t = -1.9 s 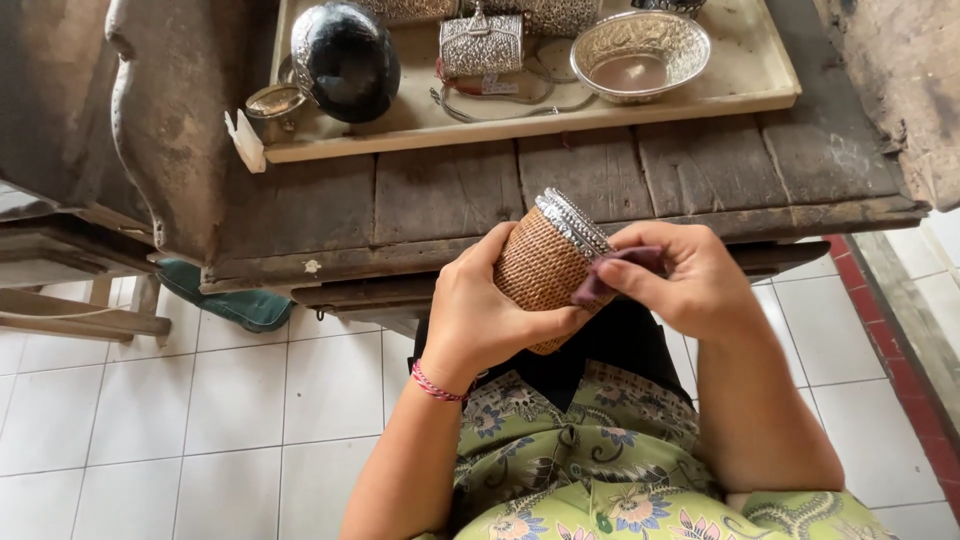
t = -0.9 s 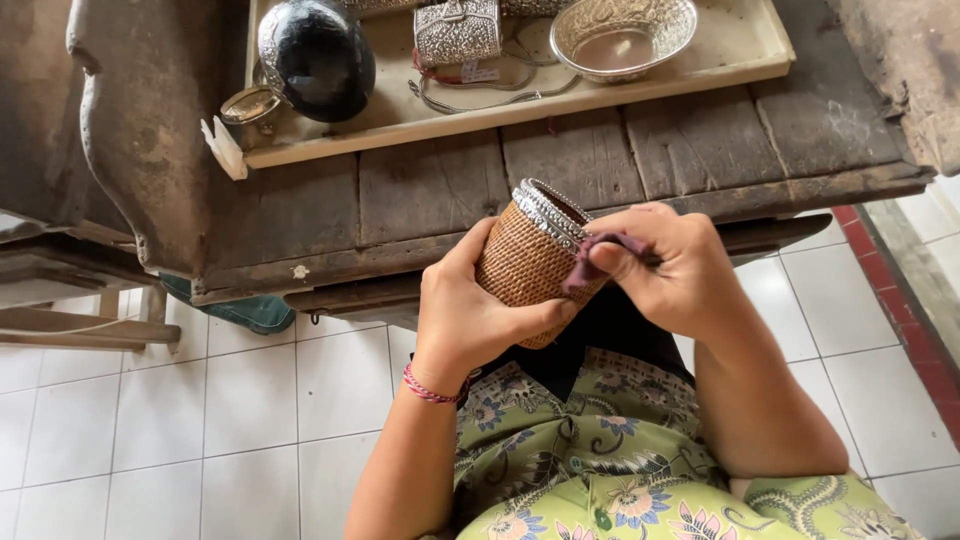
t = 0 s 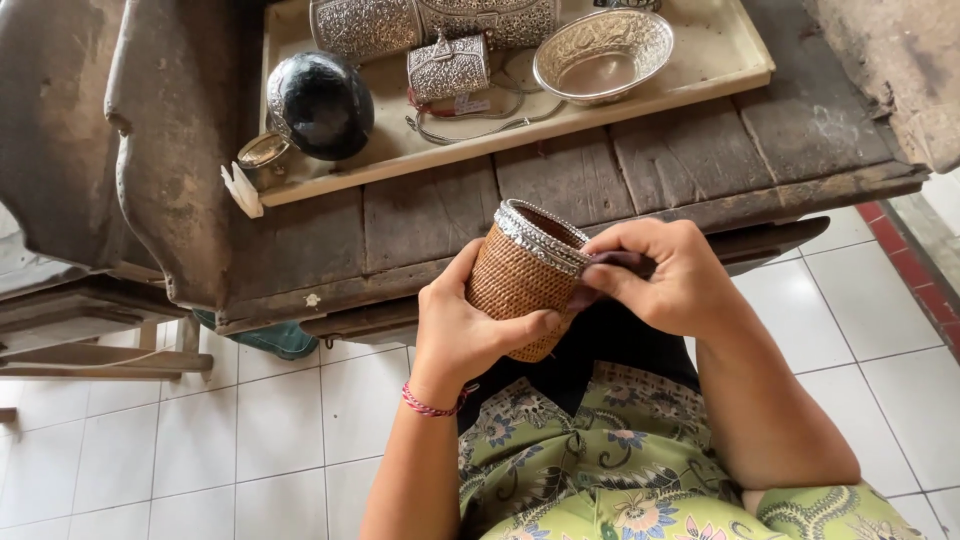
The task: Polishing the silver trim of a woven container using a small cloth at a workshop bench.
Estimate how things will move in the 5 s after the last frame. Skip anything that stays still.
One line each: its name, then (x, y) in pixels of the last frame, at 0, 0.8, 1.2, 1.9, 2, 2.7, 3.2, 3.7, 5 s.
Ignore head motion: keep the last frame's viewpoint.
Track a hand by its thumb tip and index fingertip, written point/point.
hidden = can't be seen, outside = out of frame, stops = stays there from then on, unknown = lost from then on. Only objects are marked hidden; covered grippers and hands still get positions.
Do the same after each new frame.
woven container with silver trim: (526, 274) (524, 279) (521, 276) (526, 275) (529, 274) (534, 275) (545, 272) (529, 267) (535, 236)
small purple cloth: (612, 267) (574, 267) (575, 267) (586, 266) (609, 267) (617, 263) (634, 266) (580, 253) (609, 191)
left hand: (559, 318)/(505, 233) (565, 323)/(509, 242) (557, 321)/(503, 243) (557, 317)/(503, 240) (558, 318)/(503, 240) (570, 329)/(501, 239) (577, 326)/(503, 236) (561, 314)/(508, 239) (562, 307)/(490, 200)
right hand: (582, 272)/(581, 266) (540, 283)/(542, 272) (550, 275)/(552, 263) (563, 275)/(560, 272) (575, 288)/(563, 279) (578, 269)/(580, 276) (601, 266)/(598, 267) (586, 285)/(575, 237) (609, 193)/(634, 194)

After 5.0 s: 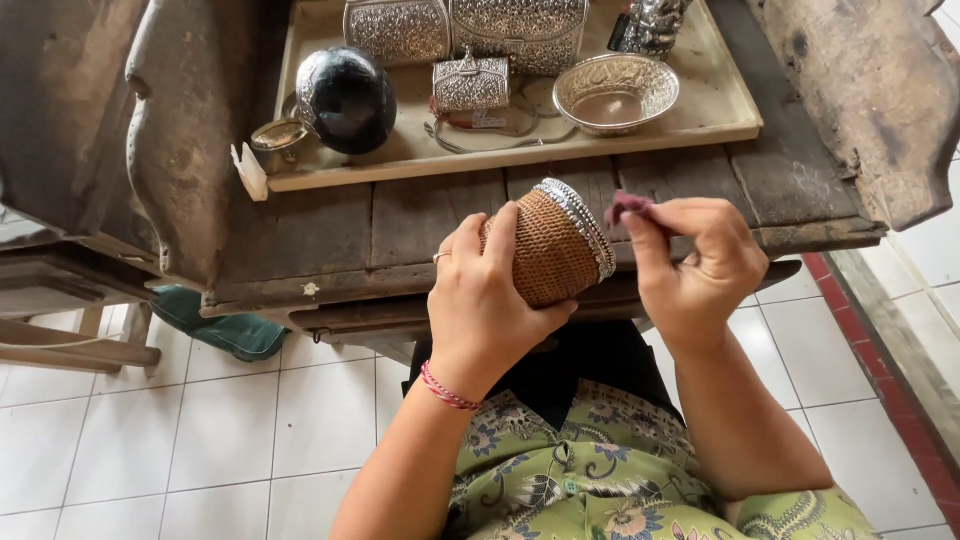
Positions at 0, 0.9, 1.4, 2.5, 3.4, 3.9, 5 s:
woven container with silver trim: (549, 245) (544, 237) (546, 233) (548, 235) (543, 229) (543, 226) (537, 221)
small purple cloth: (629, 207) (597, 245) (601, 246) (597, 230) (588, 218) (585, 213) (582, 201)
left hand: (567, 314)/(511, 205) (559, 304)/(511, 197) (555, 298)/(513, 193) (553, 301)/(518, 193) (555, 294)/(514, 187) (552, 290)/(514, 185) (553, 280)/(512, 180)
right hand: (628, 208)/(651, 212) (592, 256)/(602, 214) (588, 250)/(597, 242) (579, 230)/(612, 233) (573, 194)/(601, 187) (574, 191)/(613, 189) (583, 190)/(594, 197)

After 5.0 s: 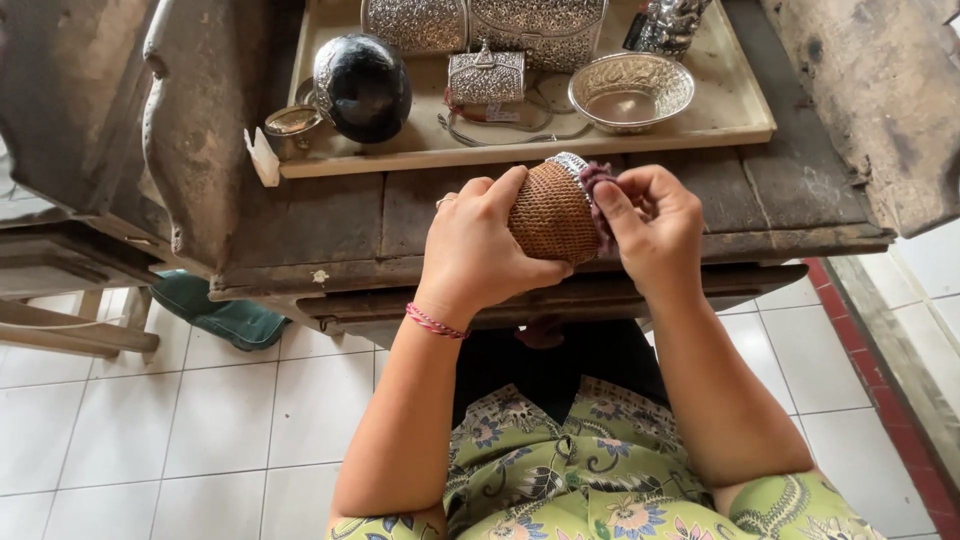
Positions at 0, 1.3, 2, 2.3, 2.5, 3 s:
small purple cloth: (597, 195) (611, 207) (588, 175) (615, 220) (600, 196) (605, 200)
right hand: (599, 184)/(609, 191) (606, 219)/(629, 229) (584, 172)/(618, 184) (602, 232)/(629, 245) (593, 194)/(618, 192) (599, 183)/(627, 168)

